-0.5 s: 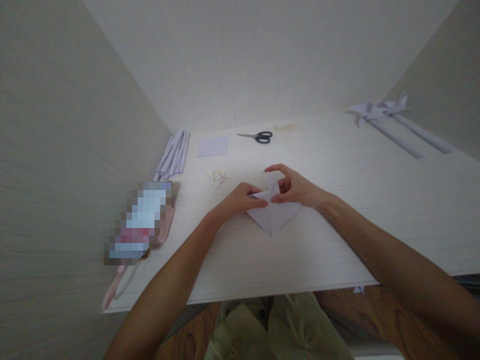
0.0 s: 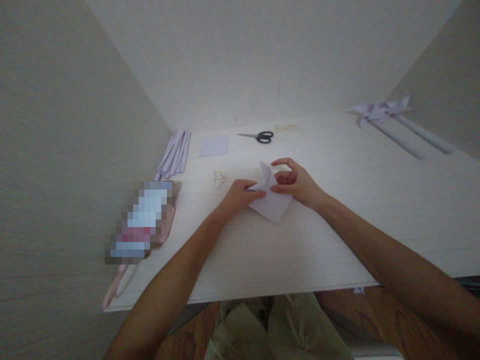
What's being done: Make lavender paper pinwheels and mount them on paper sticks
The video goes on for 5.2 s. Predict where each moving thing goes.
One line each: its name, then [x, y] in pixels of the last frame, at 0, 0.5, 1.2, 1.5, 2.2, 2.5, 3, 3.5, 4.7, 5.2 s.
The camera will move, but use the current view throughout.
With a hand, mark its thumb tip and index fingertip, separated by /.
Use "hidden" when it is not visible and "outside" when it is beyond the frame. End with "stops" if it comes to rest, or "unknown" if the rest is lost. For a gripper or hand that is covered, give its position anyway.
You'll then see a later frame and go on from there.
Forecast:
lavender paper pinwheel head: [269, 191] [260, 181] [262, 183] [262, 183] [263, 184] [263, 183] [264, 184] stops
left hand: [266, 194]/[266, 193] [257, 180]/[258, 179] [260, 183]/[261, 182] [261, 183]/[262, 182] [262, 185]/[263, 184] [262, 186]/[263, 185] [263, 185]/[264, 184] [263, 186]/[263, 186] [264, 182]/[265, 186] [267, 185]/[267, 186]
right hand: [274, 190]/[273, 165] [275, 189]/[272, 184] [271, 180]/[272, 183] [270, 179]/[273, 184] [266, 183]/[270, 186] [267, 183]/[270, 186] [266, 183]/[271, 187] [266, 184]/[272, 185] [269, 180]/[285, 164] [270, 180]/[284, 164]

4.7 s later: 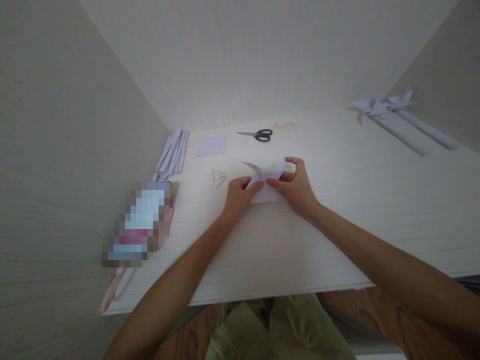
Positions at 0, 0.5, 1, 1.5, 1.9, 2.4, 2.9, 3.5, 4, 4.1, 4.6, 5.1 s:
lavender paper pinwheel head: [265, 182] [266, 182] [270, 198] [272, 204] [273, 203] [264, 187] [258, 180] [261, 180] stops
left hand: [263, 182]/[264, 185] [266, 185]/[266, 186] [264, 186]/[266, 196] [268, 207]/[269, 210] [268, 205]/[265, 211] [260, 189]/[263, 189] [255, 179]/[255, 179] [258, 182]/[261, 182] [261, 184]/[262, 186] stops
right hand: [268, 180]/[285, 162] [269, 180]/[284, 162] [274, 200]/[272, 176] [273, 204]/[268, 178] [273, 203]/[269, 176] [273, 183]/[280, 164] [271, 187]/[270, 181] [269, 180]/[270, 184] [268, 181]/[271, 186] [268, 180]/[272, 185] [267, 182]/[271, 187] [266, 183]/[270, 187]

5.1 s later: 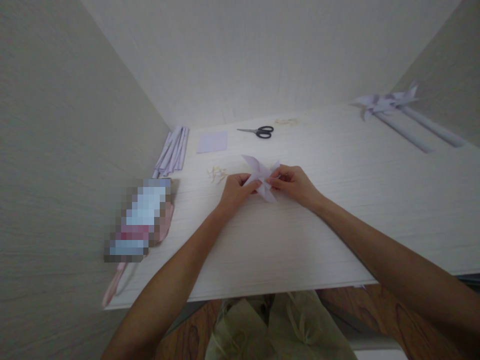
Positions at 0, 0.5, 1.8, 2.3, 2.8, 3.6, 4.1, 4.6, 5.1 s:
lavender paper pinwheel head: [263, 178] [263, 179] [263, 181] [265, 180] [266, 180] [267, 181] [268, 206] [263, 213] [262, 210]
left hand: [260, 182]/[262, 185] [261, 183]/[263, 186] [262, 184]/[261, 188] [262, 184]/[263, 188] [264, 182]/[264, 188] [264, 186]/[265, 186] [259, 211]/[265, 206] [253, 219]/[262, 214] [254, 215]/[262, 210]
right hand: [267, 181]/[271, 184] [266, 182]/[271, 186] [265, 183]/[271, 186] [268, 183]/[279, 157] [269, 181]/[282, 154] [285, 162]/[276, 161] [252, 179]/[258, 183] [216, 176]/[215, 176] [210, 165]/[211, 166]

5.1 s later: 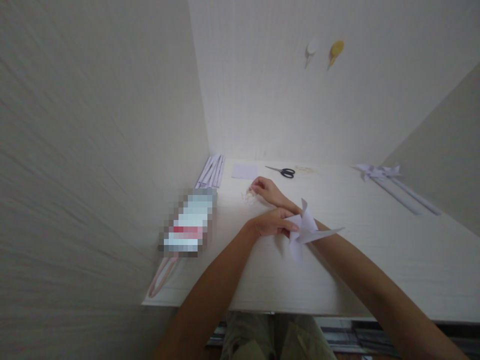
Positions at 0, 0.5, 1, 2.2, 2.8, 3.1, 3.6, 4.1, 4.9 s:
lavender paper pinwheel head: [305, 229] [303, 224] [290, 201] [291, 199] [293, 200] stops
small wooden toothpick: [250, 191] hidden hidden [322, 216] [307, 210] [330, 199] [303, 206] stops
left hand: [300, 232]/[301, 231] [298, 225]/[299, 225] [288, 202]/[289, 201] [291, 201]/[290, 203] [292, 203]/[292, 207] [291, 203]/[292, 207] [294, 204]/[294, 209] stops
right hand: [252, 188]/[253, 189] [274, 188]/[275, 186] [310, 205]/[313, 201] [328, 218]/[322, 216] [311, 212]/[310, 217] [341, 201]/[334, 208] [306, 207]/[306, 213] stops

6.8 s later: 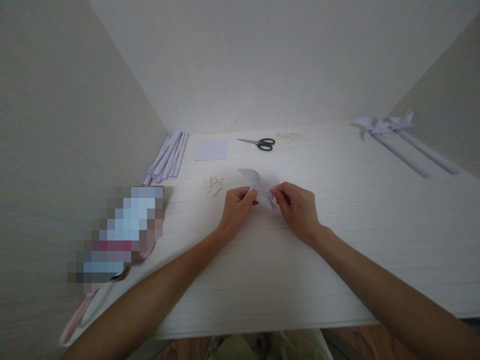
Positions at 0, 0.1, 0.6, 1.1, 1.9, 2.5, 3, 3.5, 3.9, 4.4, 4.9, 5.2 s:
left hand: [257, 190]/[263, 200] [256, 191]/[263, 201] [259, 193]/[261, 202] [260, 196]/[261, 205] [260, 195]/[257, 208] [260, 197]/[261, 204] [261, 197]/[262, 204] [259, 197]/[261, 204] [259, 196]/[259, 206] [257, 195]/[258, 203] stops
right hand: [273, 191]/[274, 199] [274, 191]/[275, 199] [273, 192]/[273, 200] [271, 195]/[273, 201] [270, 196]/[272, 205] [271, 197]/[270, 202] [271, 197]/[270, 202] [270, 200]/[269, 204] [264, 198]/[268, 205] stops

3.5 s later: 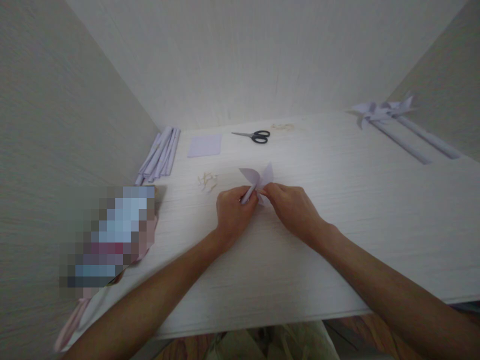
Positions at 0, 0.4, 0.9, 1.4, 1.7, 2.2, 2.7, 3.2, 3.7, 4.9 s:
right hand: [265, 195]/[265, 199] [259, 193]/[264, 199] [263, 191]/[261, 193] [263, 189]/[265, 193] [261, 191]/[265, 196] [263, 192]/[258, 193] [265, 192]/[256, 191] [263, 189]/[264, 195] [262, 189]/[265, 195] [269, 191]/[257, 186]

